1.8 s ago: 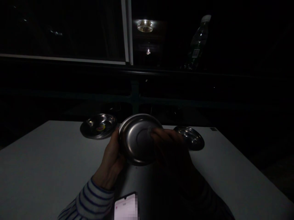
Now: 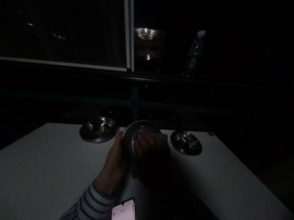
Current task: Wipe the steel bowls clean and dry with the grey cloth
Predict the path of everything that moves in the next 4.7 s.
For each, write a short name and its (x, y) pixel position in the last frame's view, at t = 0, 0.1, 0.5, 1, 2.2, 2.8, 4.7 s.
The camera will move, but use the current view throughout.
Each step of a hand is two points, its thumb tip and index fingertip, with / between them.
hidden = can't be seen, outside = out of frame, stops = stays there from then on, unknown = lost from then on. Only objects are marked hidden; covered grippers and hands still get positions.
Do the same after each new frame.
steel bowl: (142, 143) (141, 144) (135, 141) (142, 149) (143, 155) (142, 155) (137, 152)
grey cloth: (149, 149) (142, 157) (143, 153) (154, 139) (151, 145) (153, 146) (140, 142)
left hand: (126, 135)/(132, 135) (125, 135)/(132, 135) (119, 133)/(127, 131) (128, 135)/(135, 138) (128, 136)/(142, 147) (127, 137)/(142, 149) (128, 136)/(134, 144)
right hand: (138, 159)/(137, 140) (134, 164)/(131, 146) (136, 164)/(130, 149) (142, 148)/(141, 132) (147, 140)/(143, 132) (148, 138)/(143, 134) (139, 138)/(134, 130)

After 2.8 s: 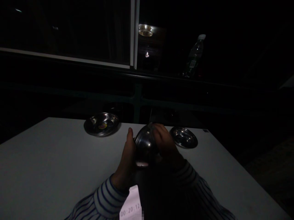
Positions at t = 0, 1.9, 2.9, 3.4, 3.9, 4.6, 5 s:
steel bowl: (147, 145) (143, 142) (148, 139) (147, 138) (148, 138) (144, 139) (148, 143)
grey cloth: (156, 138) (146, 134) (171, 141) (154, 143) (170, 135) (155, 148) (149, 154)
left hand: (133, 130)/(148, 140) (135, 128)/(140, 136) (133, 129)/(141, 127) (133, 129)/(138, 125) (131, 127)/(141, 127) (130, 130)/(136, 130) unknown
right hand: (152, 131)/(147, 128) (145, 130)/(140, 124) (160, 146)/(169, 131) (142, 155)/(136, 142) (163, 148)/(169, 129) (144, 162)/(137, 150) (146, 150)/(141, 136)

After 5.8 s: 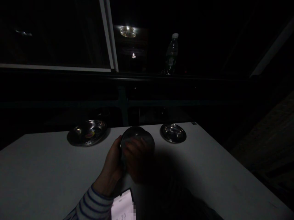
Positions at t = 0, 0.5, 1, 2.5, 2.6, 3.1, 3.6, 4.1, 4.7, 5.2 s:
steel bowl: (137, 147) (136, 145) (137, 158) (136, 155) stops
grey cloth: (136, 151) (136, 154) (163, 137) (161, 153) (154, 152) (143, 146) (149, 140) (162, 139) (151, 150) (140, 157)
left hand: (125, 138)/(130, 140) (123, 139)/(129, 138) (119, 146)/(123, 146) (149, 155)/(146, 150) (147, 146)/(144, 143) (134, 132)/(132, 133) (141, 138)/(139, 134) (150, 159)/(151, 139) (144, 141)/(143, 142) (141, 141)/(142, 141)
right hand: (130, 161)/(125, 148) (127, 166)/(120, 156) (167, 132)/(160, 129) (166, 143)/(160, 142) (160, 141)/(154, 140) (151, 135)/(149, 132) (159, 131)/(157, 127) (166, 127)/(163, 120) (165, 127)/(165, 121) (151, 144)/(148, 140)

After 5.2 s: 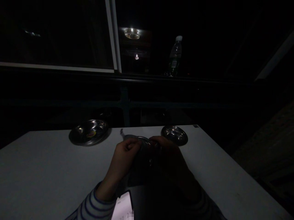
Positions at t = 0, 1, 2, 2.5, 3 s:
grey cloth: (141, 159) (150, 155) (154, 158) (142, 153) (144, 152)
left hand: (142, 143)/(143, 143) (130, 140)/(128, 133) (146, 151)/(148, 151) (132, 140)/(137, 145) (136, 138)/(140, 141)
right hand: (151, 146)/(148, 142) (171, 136)/(167, 129) (169, 136)/(165, 135) unknown

